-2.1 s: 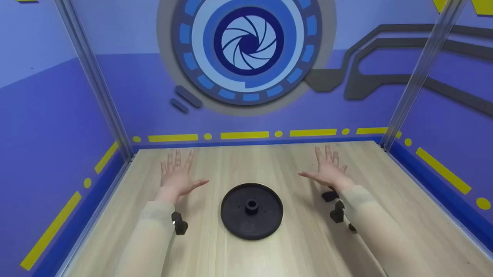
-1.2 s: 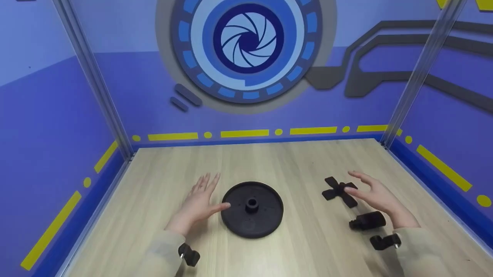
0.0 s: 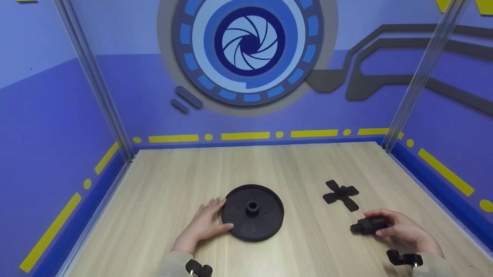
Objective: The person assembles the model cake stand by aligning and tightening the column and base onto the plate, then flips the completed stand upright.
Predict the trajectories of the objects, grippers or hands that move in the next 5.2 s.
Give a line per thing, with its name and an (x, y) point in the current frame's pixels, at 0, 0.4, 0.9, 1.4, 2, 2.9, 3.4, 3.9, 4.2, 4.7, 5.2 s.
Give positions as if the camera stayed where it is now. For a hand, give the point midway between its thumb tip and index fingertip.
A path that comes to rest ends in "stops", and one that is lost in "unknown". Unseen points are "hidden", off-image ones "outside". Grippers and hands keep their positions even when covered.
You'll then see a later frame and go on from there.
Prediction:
black cylindrical column: (370, 225) (368, 221) (343, 206) (304, 195) (272, 187) (254, 194) (253, 198) stops
right hand: (371, 226) (370, 223) (347, 209) (309, 195) (275, 187) (257, 190) stops

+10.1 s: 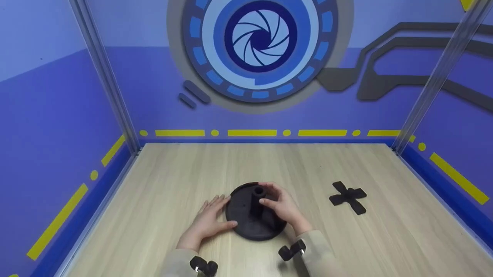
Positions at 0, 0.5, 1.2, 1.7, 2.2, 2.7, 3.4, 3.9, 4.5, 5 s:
right hand: (261, 194) (262, 195) (262, 192) (261, 195) (262, 196) (262, 193) (260, 194) (261, 195) (264, 192) (302, 184)

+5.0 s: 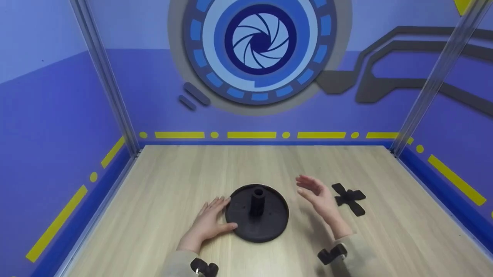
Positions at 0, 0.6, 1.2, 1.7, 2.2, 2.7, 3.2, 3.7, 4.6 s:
black cross-shaped base: (348, 199) (348, 199) (347, 198) (347, 198) (343, 194) (325, 187) (306, 182) (294, 178) (267, 178)
right hand: (302, 185) (351, 189) (356, 204) (356, 208) (352, 204) (336, 195) (320, 193) (311, 186) (283, 177)

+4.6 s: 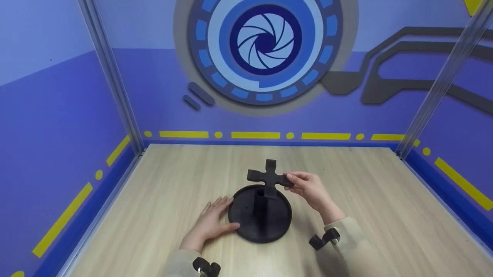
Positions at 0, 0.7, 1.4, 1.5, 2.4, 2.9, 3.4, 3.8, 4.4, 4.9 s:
black cross-shaped base: (270, 178) (263, 187) stops
right hand: (287, 178) (279, 185) (278, 189) (279, 190) (276, 200) (279, 199) (284, 184) (282, 186) (282, 195) (278, 199)

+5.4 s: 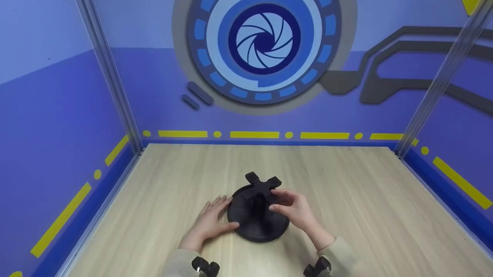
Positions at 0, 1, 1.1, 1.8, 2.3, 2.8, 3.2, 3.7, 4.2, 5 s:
right hand: (273, 201) (283, 185) (283, 183) (280, 187) (278, 191) (277, 197) (275, 200) (272, 202) (270, 203) (282, 182)

